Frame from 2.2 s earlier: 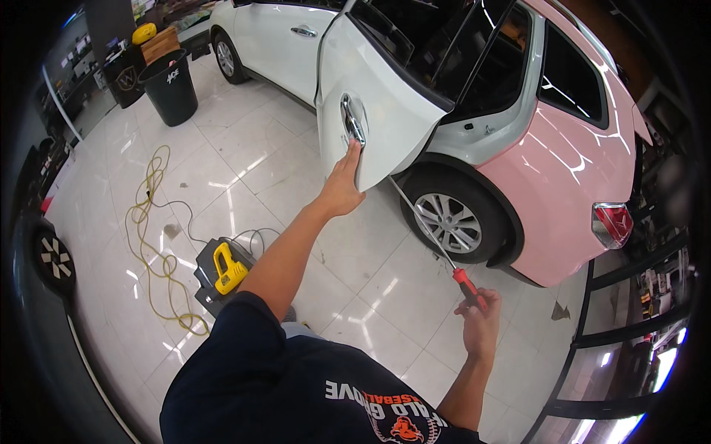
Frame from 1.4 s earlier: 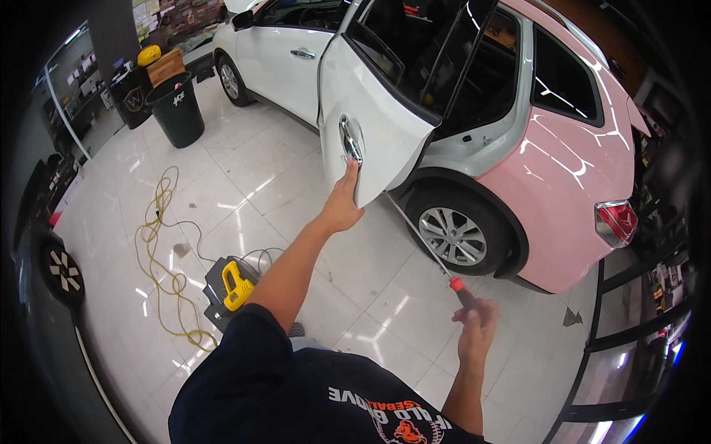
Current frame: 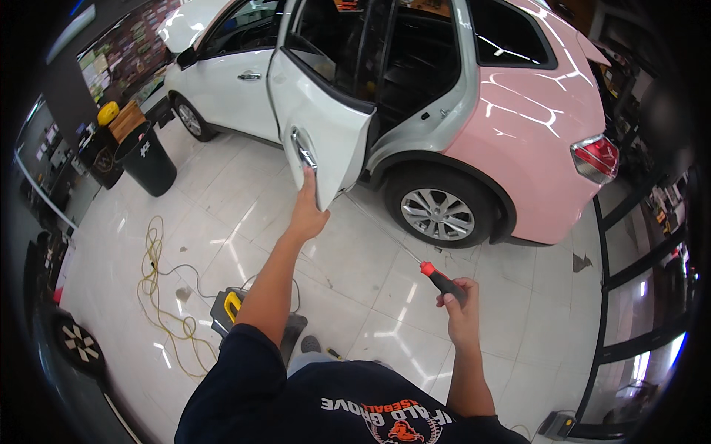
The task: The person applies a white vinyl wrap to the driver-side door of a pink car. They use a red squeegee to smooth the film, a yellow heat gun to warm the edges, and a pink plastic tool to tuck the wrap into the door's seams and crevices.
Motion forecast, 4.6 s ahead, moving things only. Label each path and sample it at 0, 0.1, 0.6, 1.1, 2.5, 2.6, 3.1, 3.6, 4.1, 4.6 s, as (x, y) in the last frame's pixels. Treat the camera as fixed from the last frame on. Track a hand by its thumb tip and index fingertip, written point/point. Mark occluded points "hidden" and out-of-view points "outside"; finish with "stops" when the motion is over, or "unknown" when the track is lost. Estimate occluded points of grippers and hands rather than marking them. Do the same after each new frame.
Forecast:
right hand: (460, 289)/(453, 278) (454, 289)/(453, 281) (457, 286)/(455, 276) (448, 291)/(451, 283) (440, 294)/(440, 284) (437, 297)/(445, 280) (424, 297)/(433, 281) (430, 288)/(434, 279) (432, 279)/(428, 273) (428, 280)/(422, 279)

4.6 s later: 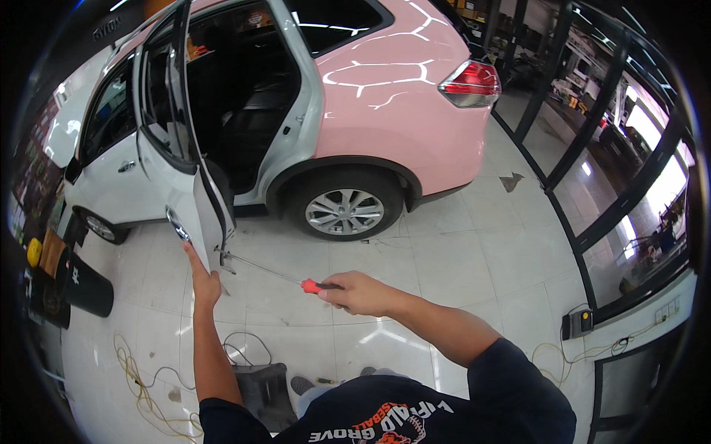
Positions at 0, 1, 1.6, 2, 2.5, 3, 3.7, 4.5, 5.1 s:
long screwdriver with red and black handle: (309, 285) (306, 284) (306, 292) (315, 294) (306, 290) (316, 303) (389, 197) (311, 143) (311, 148)
white rear car door: (178, 172) (176, 177) (176, 184) (191, 187) (179, 187) stops
left hand: (211, 273)/(186, 241) (206, 272)/(181, 242) (206, 278)/(181, 243) (225, 284)/(196, 263) (371, 408)/(361, 405) (344, 394)/(335, 390) (311, 247)/(305, 243) (249, 144)/(244, 142) (259, 163)/(257, 162)
right hand: (321, 296)/(321, 295) (312, 289)/(324, 299) (310, 293)/(318, 310) (320, 296)/(314, 305) (307, 291)/(307, 301) (321, 306)/(323, 314) (396, 203)/(389, 198) (310, 147)/(309, 145) (310, 150)/(310, 150)

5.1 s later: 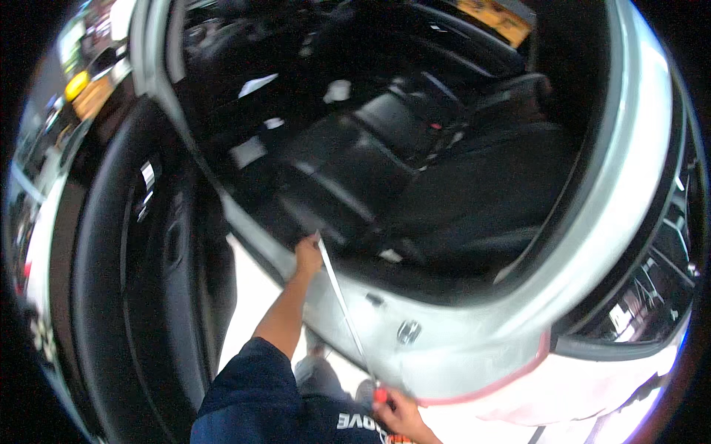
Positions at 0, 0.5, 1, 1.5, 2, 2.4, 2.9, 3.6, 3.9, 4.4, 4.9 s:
long screwdriver with red and black handle: (380, 394) (378, 428) outside outside outside outside outside outside outside outside outside
white rear car door: (139, 244) (139, 244) outside (134, 440) (138, 439) (139, 429) (147, 427) (149, 427) outside (220, 425) (274, 372)
left hand: (319, 245)/(318, 239) outside outside outside outside outside outside outside outside outside (283, 438)/(260, 435)
right hand: (372, 406)/(376, 391) (379, 436)/(374, 430) outside outside outside outside outside outside outside outside outside

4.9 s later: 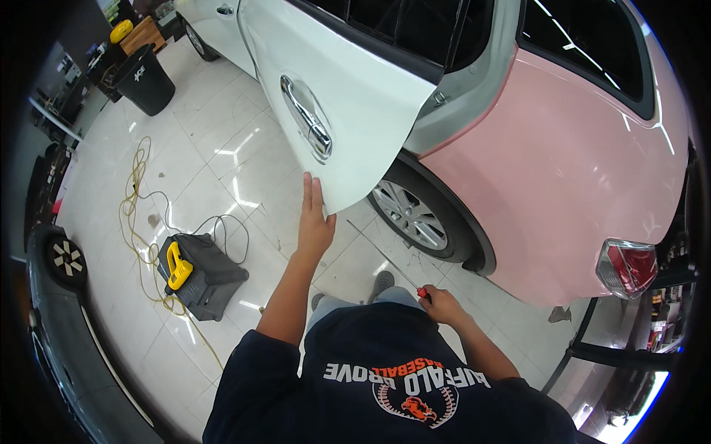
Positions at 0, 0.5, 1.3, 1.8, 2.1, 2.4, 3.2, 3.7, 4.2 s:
long screwdriver with red and black handle: (421, 292) (437, 291) (423, 283) (376, 317) (352, 326) (349, 319) (362, 369) (528, 399) (528, 412)
white rear car door: (350, 83) (382, 60) (372, 61) (372, 61) (372, 61) (372, 61) (372, 61) (372, 61) hidden
small screwdriver with yellow and black handle: (266, 315) (266, 315) (266, 315) (266, 315) (266, 315) (273, 311) (364, 327) (507, 386) (537, 392)
left hand: (330, 212)/(315, 176) (389, 182)/(376, 148) (308, 322)/(305, 324) (275, 332)/(273, 332) (269, 321)/(262, 320) (279, 319)/(278, 320) (366, 336)/(364, 336) (500, 389)/(504, 381) (532, 390)/(531, 388)
right hand: (422, 301)/(425, 294) (442, 298)/(442, 293) (424, 291)/(424, 282) (374, 326)/(381, 319) (347, 334)/(356, 326) (344, 327)/(353, 323) (362, 383)/(367, 369) (516, 403)/(528, 396) (529, 393)/(527, 392)

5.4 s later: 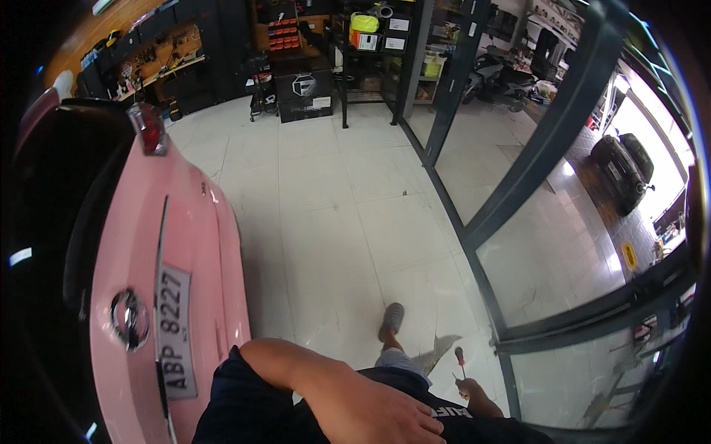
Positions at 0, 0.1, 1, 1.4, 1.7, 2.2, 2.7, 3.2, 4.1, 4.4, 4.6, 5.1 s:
long screwdriver with red and black handle: (461, 362) (461, 347) (393, 173) (371, 113) (336, 82) (273, 55) (268, 70) hidden hidden hidden hidden hidden
small screwdriver with yellow and black handle: (458, 381) (457, 362) (401, 179) (361, 114) (344, 88) (279, 62) hidden hidden hidden hidden hidden hidden
left hand: outside (408, 392)/(434, 389) (324, 43)/(331, 43) (317, 28)/(320, 27) (303, 26)/(306, 25) (269, 56)/(269, 56) (283, 104)/(285, 109) (313, 108)/(315, 114) (366, 135)/(365, 134) (384, 165)/(382, 165) (388, 186)/(387, 185) (436, 284)/(435, 284)
right hand: (451, 379)/(456, 390) (453, 359)/(458, 369) (396, 181)/(406, 189) (373, 115)/(379, 117) (342, 88)/(347, 91) (279, 61)/(280, 63) (271, 69)/(272, 68) (299, 79)/(300, 84) (298, 108)/(298, 111) (326, 156)/(326, 164) (346, 180)/(347, 189) (336, 258)/(334, 263)

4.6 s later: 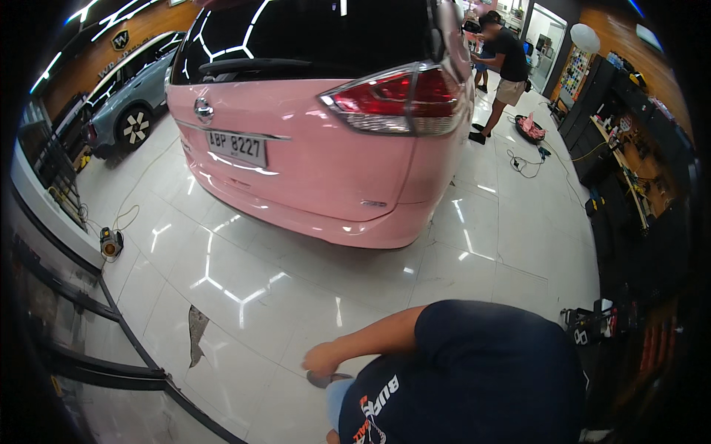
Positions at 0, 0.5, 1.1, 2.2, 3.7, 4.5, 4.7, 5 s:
left hand: (338, 425)/(342, 426) (214, 374)/(216, 376) (171, 319)/(174, 323) (150, 177)/(150, 181) (240, 78)/(240, 80) (294, 41)/(297, 41) (310, 31)/(313, 31) (316, 30)/(318, 32)
right hand: (322, 371)/(317, 366) (260, 308)/(265, 307) (156, 220)/(160, 221) (168, 132)/(171, 134) (251, 65)/(255, 66) (283, 48)/(285, 50) (281, 46)/(283, 48) (278, 50)/(280, 52)

